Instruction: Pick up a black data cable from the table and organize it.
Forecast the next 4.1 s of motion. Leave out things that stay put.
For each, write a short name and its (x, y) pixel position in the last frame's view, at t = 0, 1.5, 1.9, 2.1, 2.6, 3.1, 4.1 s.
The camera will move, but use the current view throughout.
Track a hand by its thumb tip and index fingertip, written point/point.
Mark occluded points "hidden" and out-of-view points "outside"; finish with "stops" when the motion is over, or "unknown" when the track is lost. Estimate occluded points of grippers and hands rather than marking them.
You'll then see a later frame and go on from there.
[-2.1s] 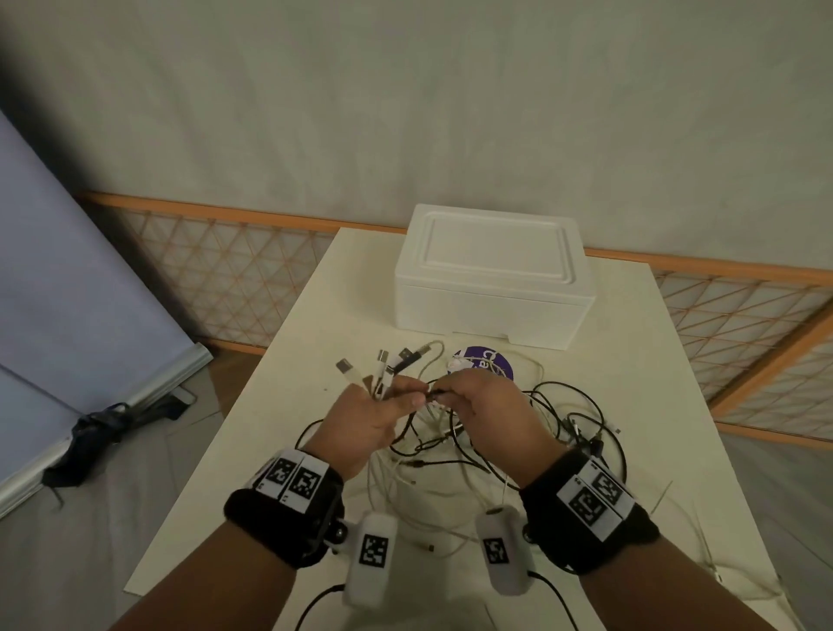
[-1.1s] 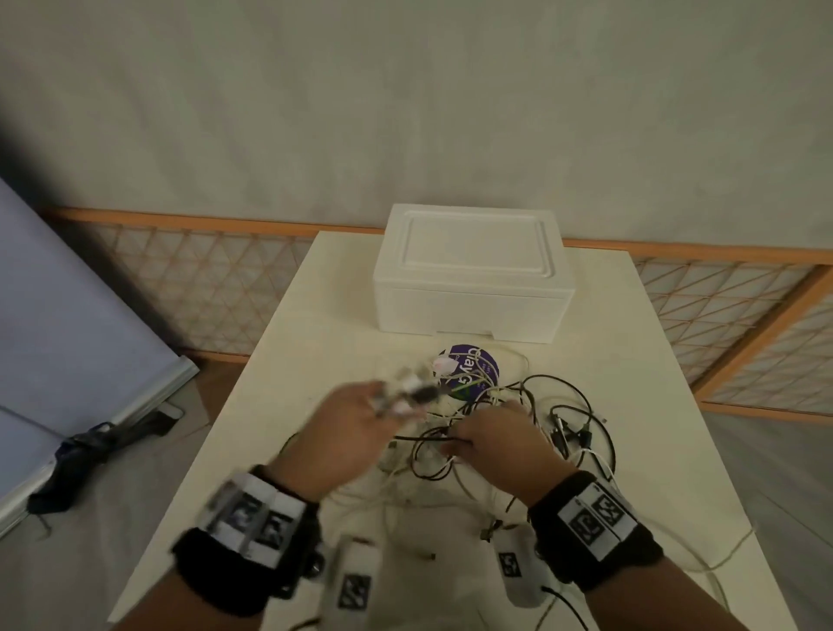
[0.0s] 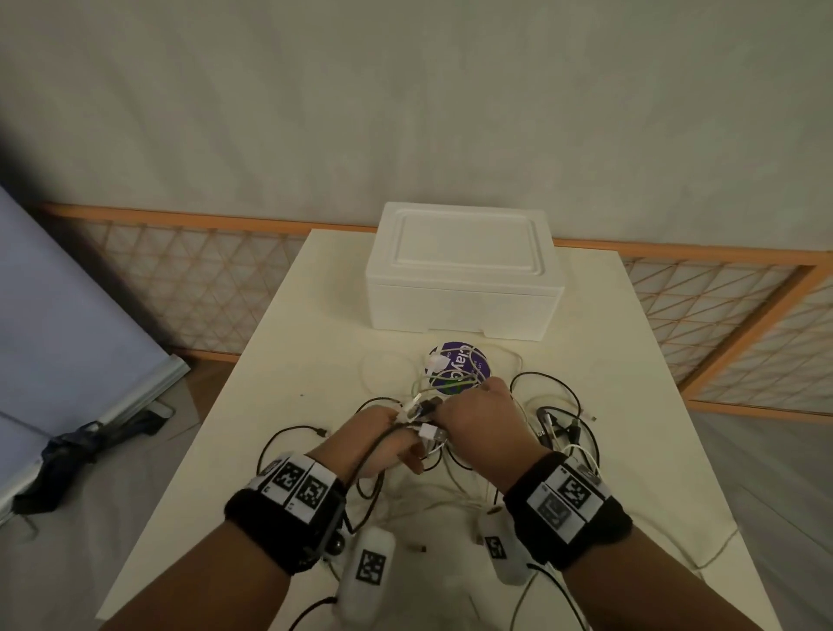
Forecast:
bunch of black and white data cables: (416, 423) (432, 397) (432, 407) (426, 383) (430, 379) (420, 367) (429, 374)
tangled pile of black and white cables: (488, 429) (472, 439) (455, 445) (451, 442) (453, 438) (441, 436) (444, 434)
left hand: (427, 432)/(423, 457) (448, 421)/(453, 397) (451, 409)/(451, 427) (429, 382)/(429, 395) (454, 385)/(452, 377) (439, 363)/(429, 389) (454, 395)/(453, 378)
right hand: (453, 436)/(448, 439) (446, 391)/(444, 405) (434, 386)/(427, 382) (441, 379)/(440, 371) (453, 385)/(437, 380) (436, 423)/(433, 409) (442, 386)/(436, 384)

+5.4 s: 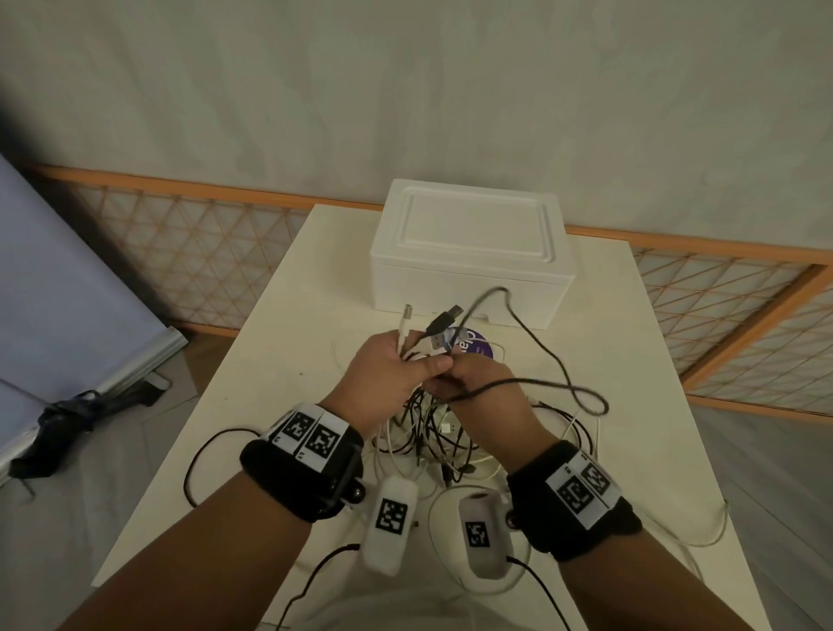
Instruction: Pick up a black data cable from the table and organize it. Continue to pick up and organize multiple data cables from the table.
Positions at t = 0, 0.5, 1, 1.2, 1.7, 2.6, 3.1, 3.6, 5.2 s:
bunch of black and white data cables: (429, 349) (417, 342) (453, 388) (440, 384) (360, 410) (313, 444) (447, 449) (392, 410) (265, 340)
tangled pile of black and white cables: (440, 429) (452, 426) (485, 444) stops
left hand: (445, 357)/(453, 349) (441, 343)/(447, 329) (483, 406)/(480, 411) (456, 396)/(449, 401) (387, 320)/(370, 355) (112, 348)/(121, 409) (460, 463)/(481, 433) (305, 407)/(314, 403) (168, 314)/(168, 325)
right hand: (421, 374)/(420, 375) (453, 352)/(465, 384) (504, 305)/(488, 349) (521, 317)/(523, 341) (477, 537)/(479, 492) (496, 438)/(507, 441) (445, 450)/(445, 439) (509, 449)/(516, 443) (459, 411)/(460, 407)

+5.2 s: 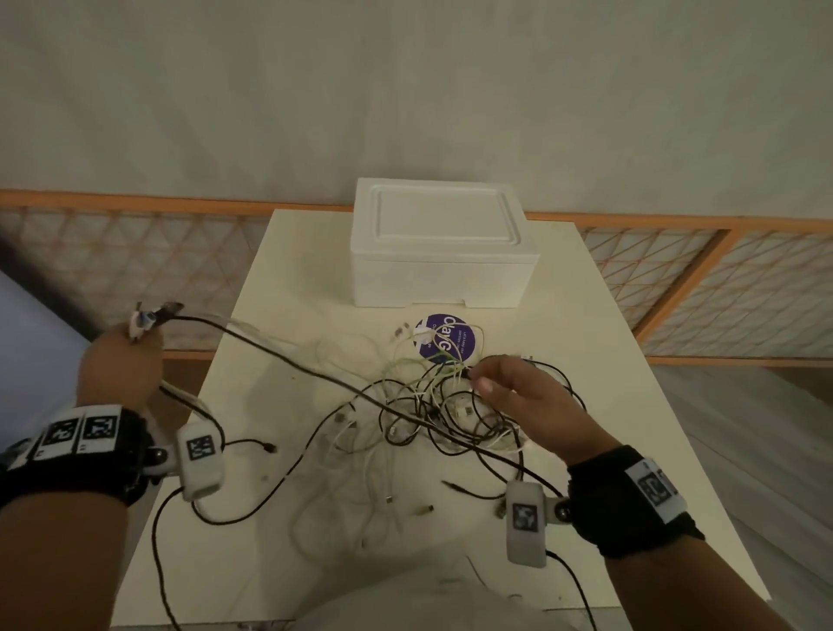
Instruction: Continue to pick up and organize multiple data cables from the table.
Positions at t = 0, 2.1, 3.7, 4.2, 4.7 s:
bunch of black and white data cables: (260, 345) (431, 209) hidden hidden (419, 344)
left hand: (158, 328)/(155, 341) (347, 240)/(349, 233) unknown
right hand: (474, 379)/(471, 377) (672, 293)/(697, 326) unknown

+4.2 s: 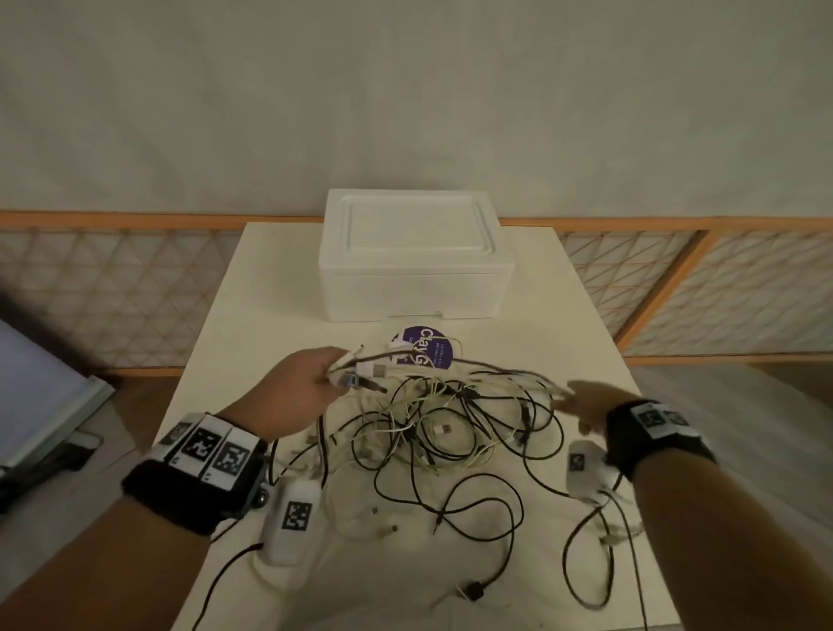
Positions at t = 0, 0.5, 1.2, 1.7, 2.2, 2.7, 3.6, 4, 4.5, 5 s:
bunch of black and white data cables: hidden (389, 362) (315, 448) (309, 478) (311, 596) (337, 503) (258, 483) (246, 488) (258, 477) (333, 431)
thin black data cable: (482, 507) (482, 507) (482, 507) (482, 507) (477, 504) (352, 460) (314, 425) (315, 427) (320, 433) (342, 390)

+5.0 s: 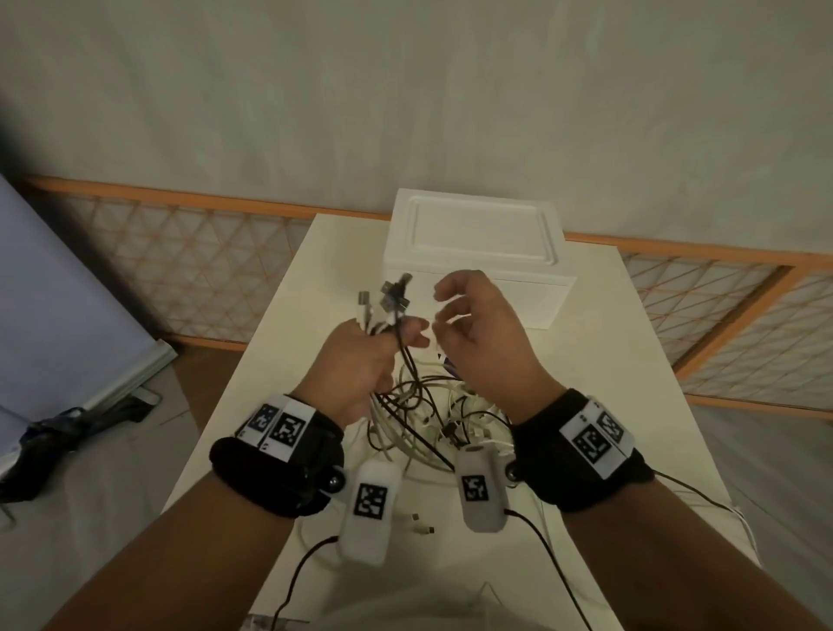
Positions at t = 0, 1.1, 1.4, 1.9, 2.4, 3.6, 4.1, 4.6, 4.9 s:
bunch of black and white data cables: (393, 410) (403, 426) (408, 438) (409, 462) (380, 434) (400, 428) (336, 442) (352, 472) (341, 480)
thin black data cable: (410, 371) (494, 277) (531, 259) (520, 257) (543, 278) (432, 428) (371, 428) (398, 471) (376, 498)
left hand: (420, 324)/(418, 333) (450, 363)/(449, 357) (447, 376)/(449, 388) (430, 456)/(428, 443) (363, 354)/(366, 373) (403, 335)/(382, 375) (167, 324)/(161, 370) (329, 365)/(319, 420) (329, 382)/(322, 442)
right hand: (433, 321)/(433, 294) (519, 223)/(503, 220) (575, 203)/(548, 193) (563, 217)/(567, 219) (604, 242)/(615, 250) (421, 436)/(443, 339) (559, 475)/(589, 480) (464, 462)/(463, 395) (345, 443)/(339, 478)

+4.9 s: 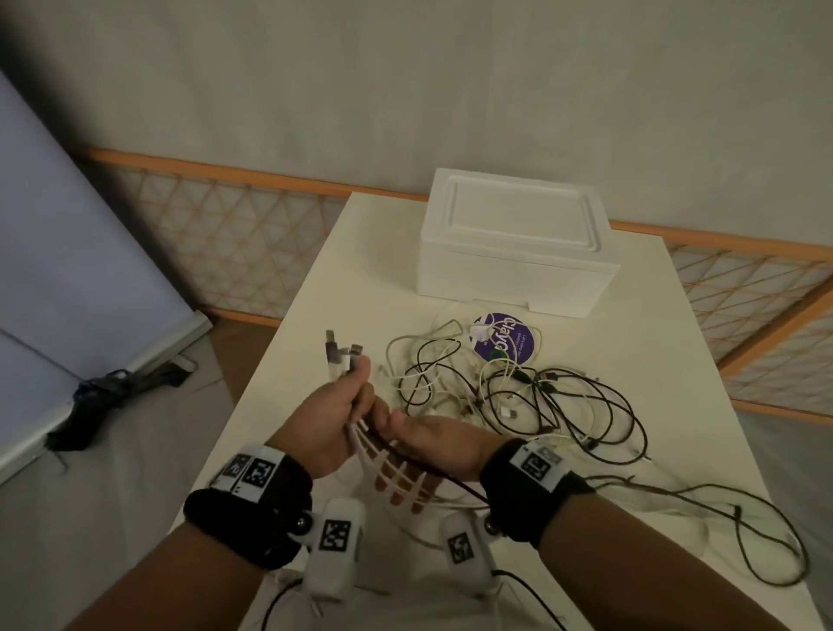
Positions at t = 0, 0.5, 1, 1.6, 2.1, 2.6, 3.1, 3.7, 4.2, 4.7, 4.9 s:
bunch of black and white data cables: (375, 449) (346, 506) (372, 477) (396, 449) (374, 496) (417, 486) (454, 521) (417, 497) (439, 428) (435, 414) (423, 416)
thin black data cable: (416, 466) (397, 503) (443, 453) (456, 443) (424, 506) (448, 499) (466, 505) (486, 457) (479, 445) (505, 407) (492, 405)
thin black data cable: hidden hidden hidden hidden (538, 440) (538, 440) (538, 440) (489, 403) (472, 411) (524, 398) (523, 400)
tangled pile of black and white cables: (514, 390) (514, 390) (536, 366) (548, 376) stops
left hand: (367, 354)/(359, 411) (339, 424)/(323, 455) (367, 400)/(351, 422) (409, 377)/(427, 385) (370, 405)/(357, 435) (417, 398)/(396, 431) (308, 428)/(307, 461) (395, 415)/(384, 440) (420, 357)/(439, 361) (401, 357)/(408, 358) (387, 358)/(394, 361)
right hand: (381, 414)/(372, 448) (408, 459)/(395, 446) (470, 395)/(461, 387) (426, 372)/(421, 371) (435, 489)/(460, 516) (421, 514)/(431, 456) (619, 565)/(626, 550) (486, 410)/(484, 393) (503, 432)/(520, 438) (632, 409)/(671, 433) (654, 417)/(679, 440)

